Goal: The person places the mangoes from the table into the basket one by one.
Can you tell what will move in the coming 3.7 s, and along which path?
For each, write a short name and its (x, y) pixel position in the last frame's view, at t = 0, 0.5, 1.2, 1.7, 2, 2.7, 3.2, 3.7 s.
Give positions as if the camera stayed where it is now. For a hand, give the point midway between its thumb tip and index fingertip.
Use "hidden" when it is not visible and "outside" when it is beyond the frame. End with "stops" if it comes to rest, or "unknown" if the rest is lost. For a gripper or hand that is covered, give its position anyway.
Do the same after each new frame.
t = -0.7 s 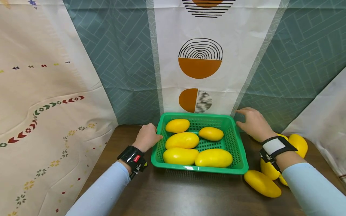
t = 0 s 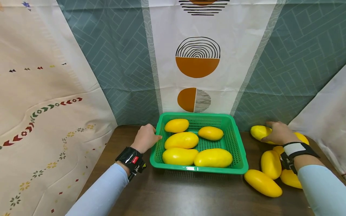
long bright yellow mango: (268, 135) (266, 135) (261, 126) (251, 118) (236, 114) (209, 129) (209, 137) (209, 139)
right hand: (262, 132) (267, 135) (261, 127) (251, 119) (235, 116) (208, 130) (208, 138) (208, 139)

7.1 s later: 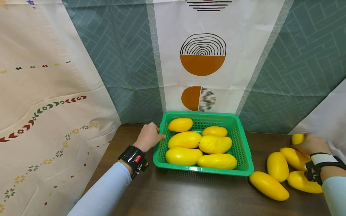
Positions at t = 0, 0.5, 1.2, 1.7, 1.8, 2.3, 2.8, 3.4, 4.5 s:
small yellow mango: (300, 141) (288, 131) (248, 117) (220, 117) (216, 118) (204, 121) (201, 123) (202, 125) (205, 126)
right hand: (300, 144) (286, 130) (245, 116) (219, 116) (214, 117) (201, 120) (199, 124) (199, 124) (234, 114)

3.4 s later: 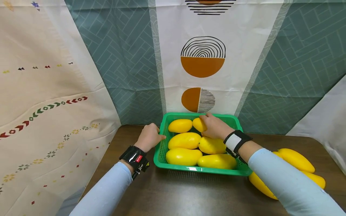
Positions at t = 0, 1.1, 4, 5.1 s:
oval yellow mango: (277, 167) (277, 167) hidden (225, 122)
right hand: (199, 125) (233, 114) unknown

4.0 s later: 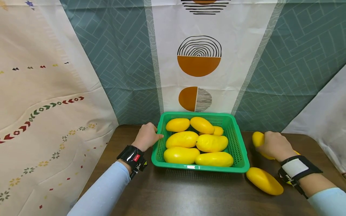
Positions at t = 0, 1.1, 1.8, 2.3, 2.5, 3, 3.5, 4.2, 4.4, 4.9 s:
oval yellow mango: hidden (221, 120) (219, 124) (219, 125) (219, 125) (221, 127) stops

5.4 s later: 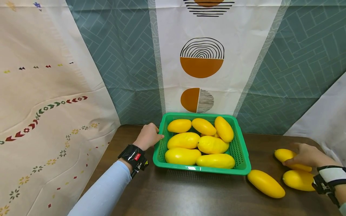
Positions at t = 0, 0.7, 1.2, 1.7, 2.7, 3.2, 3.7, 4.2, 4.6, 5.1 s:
long yellow mango: (292, 160) (292, 160) (290, 158) (284, 153) (245, 121) (217, 122) (195, 126) (188, 130) stops
right hand: (288, 154) (288, 158) (286, 157) (281, 152) (239, 121) (213, 121) (192, 125) (184, 130) stops

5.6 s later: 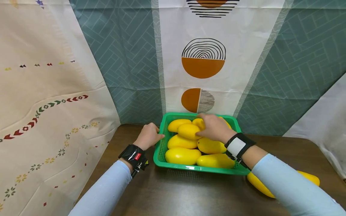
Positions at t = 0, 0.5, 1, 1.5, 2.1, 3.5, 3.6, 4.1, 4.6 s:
long yellow mango: (261, 185) (261, 185) (261, 185) (261, 185) (268, 185) (272, 151) (270, 144) (238, 133) (224, 143)
right hand: (195, 126) (215, 126) (245, 136) (256, 157) (254, 174) (260, 146) (259, 140) (228, 131) (216, 142)

